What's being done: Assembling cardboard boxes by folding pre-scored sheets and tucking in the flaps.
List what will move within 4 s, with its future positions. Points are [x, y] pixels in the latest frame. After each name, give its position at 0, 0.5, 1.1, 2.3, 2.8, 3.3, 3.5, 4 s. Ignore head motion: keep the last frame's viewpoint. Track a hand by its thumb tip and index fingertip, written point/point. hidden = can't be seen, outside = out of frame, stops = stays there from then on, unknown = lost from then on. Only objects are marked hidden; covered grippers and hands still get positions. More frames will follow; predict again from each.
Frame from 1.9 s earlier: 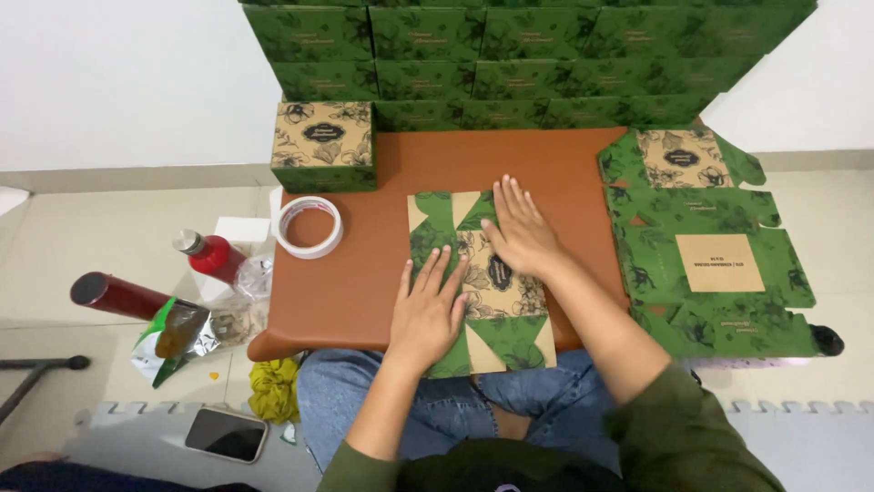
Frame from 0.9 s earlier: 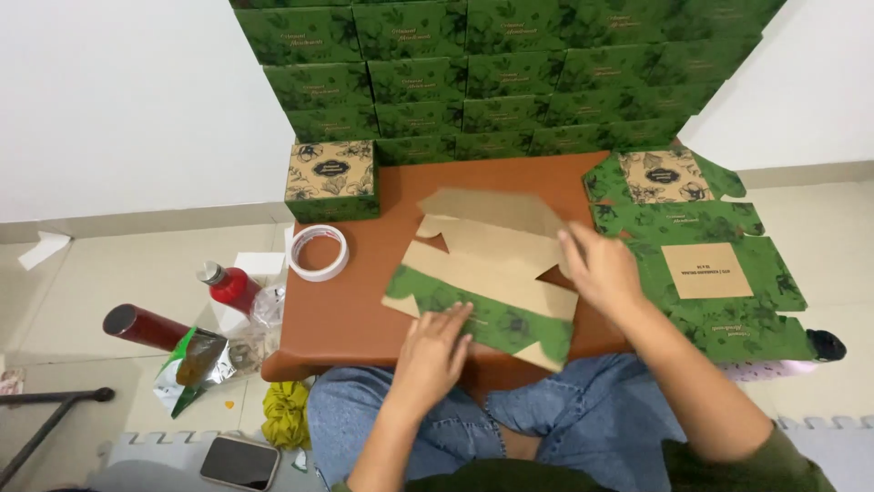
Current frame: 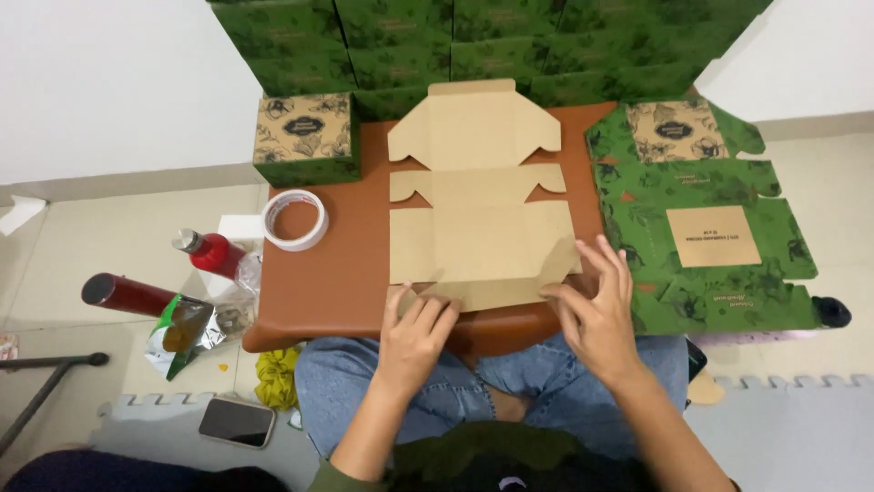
green and tan floral cardboard box: [478, 212] [482, 212] [479, 207] [469, 209] [468, 210] [467, 210] [468, 210] [470, 235]
left hand: [456, 308]/[459, 304] [493, 323]/[475, 279] [498, 310]/[489, 271] [513, 296]/[497, 257] [515, 297]/[498, 257] [513, 296]/[499, 258] [514, 297]/[499, 258] [518, 321]/[507, 285]
right hand: [557, 290]/[546, 291] [525, 350]/[511, 317] [515, 340]/[497, 307] [516, 249]/[508, 216] [523, 236]/[506, 216] [516, 229]/[502, 208] [515, 209]/[505, 185] [512, 219]/[501, 194]

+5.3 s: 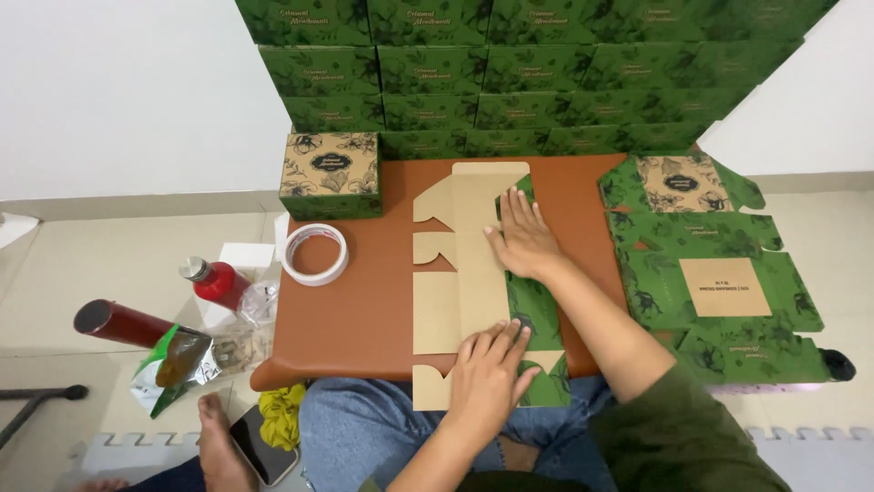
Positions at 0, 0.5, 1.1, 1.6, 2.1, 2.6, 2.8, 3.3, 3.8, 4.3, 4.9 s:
green and tan floral cardboard box: [486, 280] [482, 279] [472, 264] [483, 264] [486, 260] [489, 257] [492, 258] stops
left hand: [535, 369]/[524, 329] [548, 411]/[553, 349] [539, 369]/[538, 312] [425, 382]/[384, 342] [520, 386]/[486, 327] [525, 408]/[510, 353] [506, 371]/[507, 348] [485, 372]/[470, 331] [486, 318]/[485, 278] [486, 343]/[475, 303] [488, 283]/[465, 236]
right hand: [491, 226]/[508, 194] [481, 188]/[499, 163] [544, 327]/[533, 278] [534, 380]/[527, 331] [531, 384]/[528, 330] [523, 377]/[524, 325] [513, 360]/[513, 314] [510, 367]/[514, 314] [510, 358]/[499, 314] [508, 358]/[497, 315] [505, 361]/[495, 321]

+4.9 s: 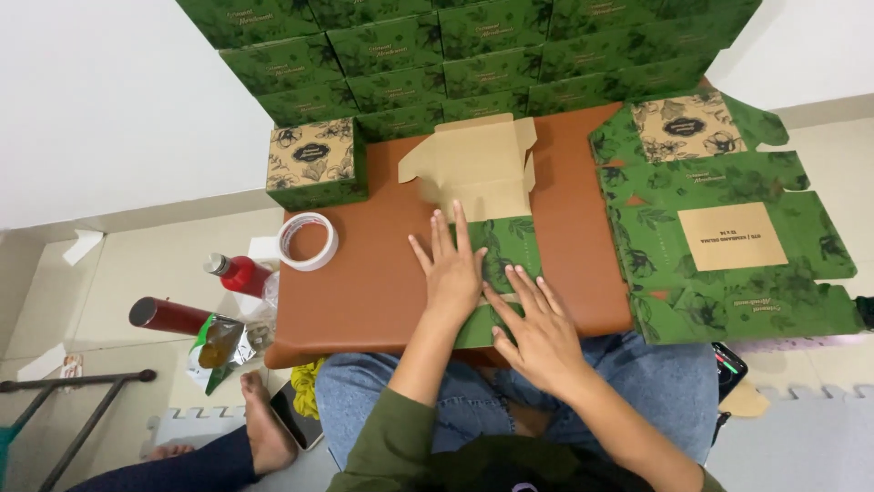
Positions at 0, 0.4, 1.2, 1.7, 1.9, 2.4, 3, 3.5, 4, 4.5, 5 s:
green and tan floral cardboard box: [489, 225] [488, 225] [490, 228] [488, 229] [489, 228] [491, 242] [470, 266] [470, 271] [468, 271] [458, 270] [472, 266]
left hand: [484, 251]/[456, 205] [483, 223]/[457, 189] [466, 199]/[457, 168] [464, 181]/[451, 154] [461, 165]/[452, 138] [438, 201]/[419, 187] [396, 301]/[365, 300] [478, 315]/[462, 275] [501, 303]/[501, 307] [499, 305]/[504, 310] [528, 333]/[533, 338]
right hand: [496, 328]/[486, 288] [495, 327]/[483, 287] [495, 330]/[483, 288] [495, 330]/[486, 283] [495, 329]/[487, 282] [570, 328]/[535, 304] [609, 263]/[533, 252] [607, 313]/[610, 259] [575, 315]/[571, 310] [553, 316]/[547, 324] [624, 275]/[602, 268]

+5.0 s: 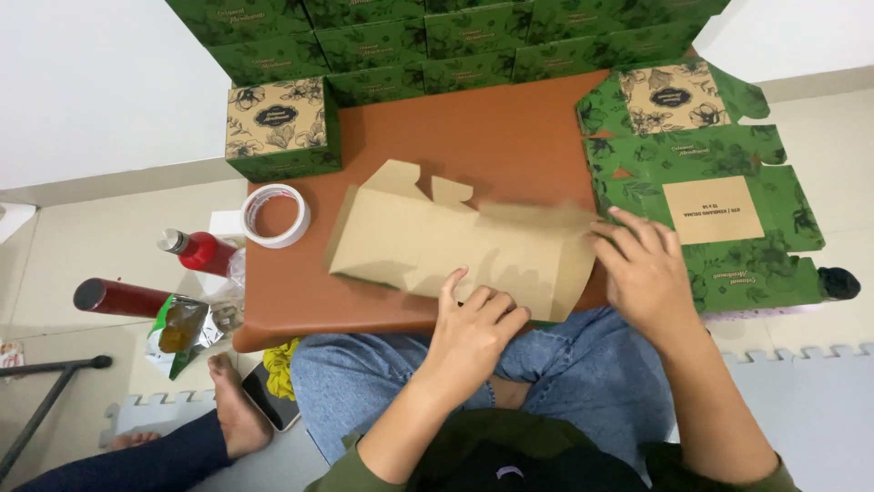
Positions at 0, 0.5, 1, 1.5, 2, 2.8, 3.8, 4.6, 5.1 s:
green and tan floral cardboard box: [457, 243] [493, 221] [491, 236] [493, 229] [481, 224] [479, 220] [486, 218] [474, 218] [474, 206]
left hand: [517, 311]/[523, 316] [499, 342]/[495, 298] [500, 353]/[499, 345] [462, 346]/[463, 336] [414, 340]/[424, 331] [438, 314]/[435, 323] [445, 304]/[451, 306] [464, 299]/[457, 303] [458, 294]/[450, 305]
right hand: [611, 249]/[589, 243] [574, 337]/[569, 328] [557, 320]/[533, 306] [526, 316]/[518, 293] [511, 304]/[507, 290] [486, 303]/[495, 289] [484, 301]/[491, 290] [551, 246]/[546, 226] [512, 262]/[506, 264]

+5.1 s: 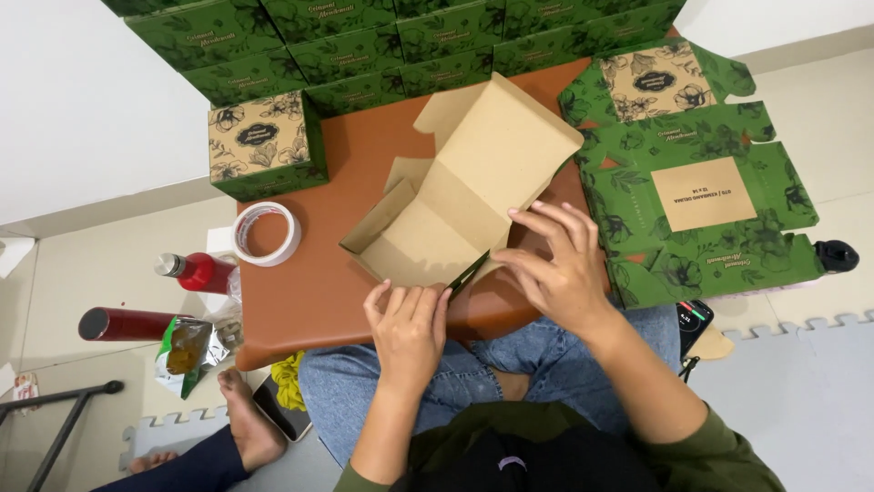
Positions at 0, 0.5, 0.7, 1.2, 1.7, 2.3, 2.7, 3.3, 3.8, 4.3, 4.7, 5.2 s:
green and tan floral cardboard box: [457, 198] [452, 200] [450, 199] [439, 215] [445, 219] [442, 215] [443, 217] [440, 218] [449, 217] [449, 215] [452, 202] [464, 247]
left hand: [448, 288]/[440, 300] [452, 292]/[448, 296] [454, 294]/[449, 298] [403, 315]/[393, 281] [430, 290]/[435, 283] [436, 278]/[438, 286] [446, 284]/[450, 291] [446, 287]/[450, 290] [468, 325]/[462, 317] [401, 283]/[401, 270] [367, 178]/[346, 140] [394, 265]/[386, 218]
right hand: [501, 253]/[494, 255] [463, 278]/[456, 279] [455, 288]/[452, 289] [503, 253]/[485, 248] [491, 295]/[481, 291] [488, 298]/[482, 300] [488, 295]/[479, 295] [482, 303]/[466, 298] [523, 298]/[508, 285] [506, 261]/[505, 253] [526, 140]/[525, 95] [540, 233]/[514, 179]

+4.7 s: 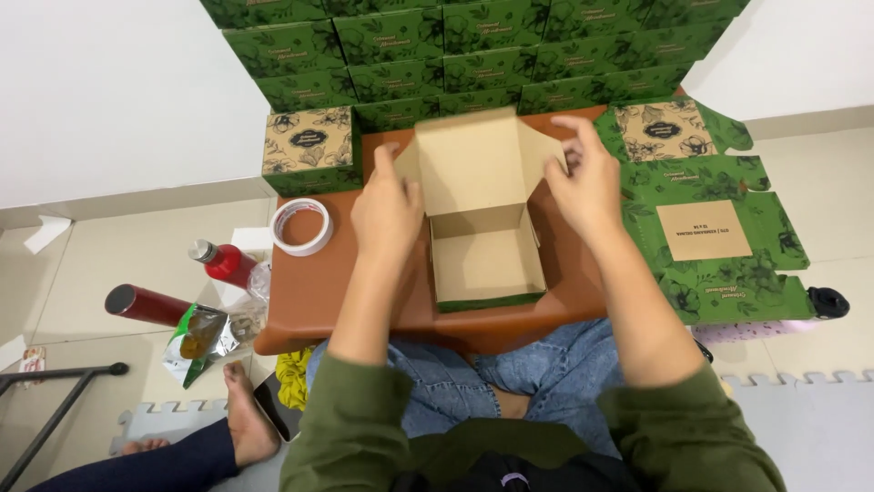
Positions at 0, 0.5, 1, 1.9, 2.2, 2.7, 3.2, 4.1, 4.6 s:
green and tan floral cardboard box: [481, 212] [490, 250] [488, 252] [490, 244] [487, 246] [413, 209] [279, 121] [285, 111] [249, 114]
left hand: [408, 184]/[393, 149] [425, 261]/[422, 219] [439, 284]/[430, 227] [451, 292]/[450, 282] [454, 300]/[450, 287] [385, 258]/[380, 239] [266, 155]/[243, 135] [280, 147]/[257, 137] [491, 273]/[475, 235]
right hand: [551, 163]/[554, 124] [560, 242]/[540, 193] [550, 277]/[537, 233] [555, 280]/[544, 278] [553, 289]/[542, 285] [486, 252]/[480, 244] [351, 164]/[332, 116] [364, 167]/[341, 110] [490, 427]/[519, 430]

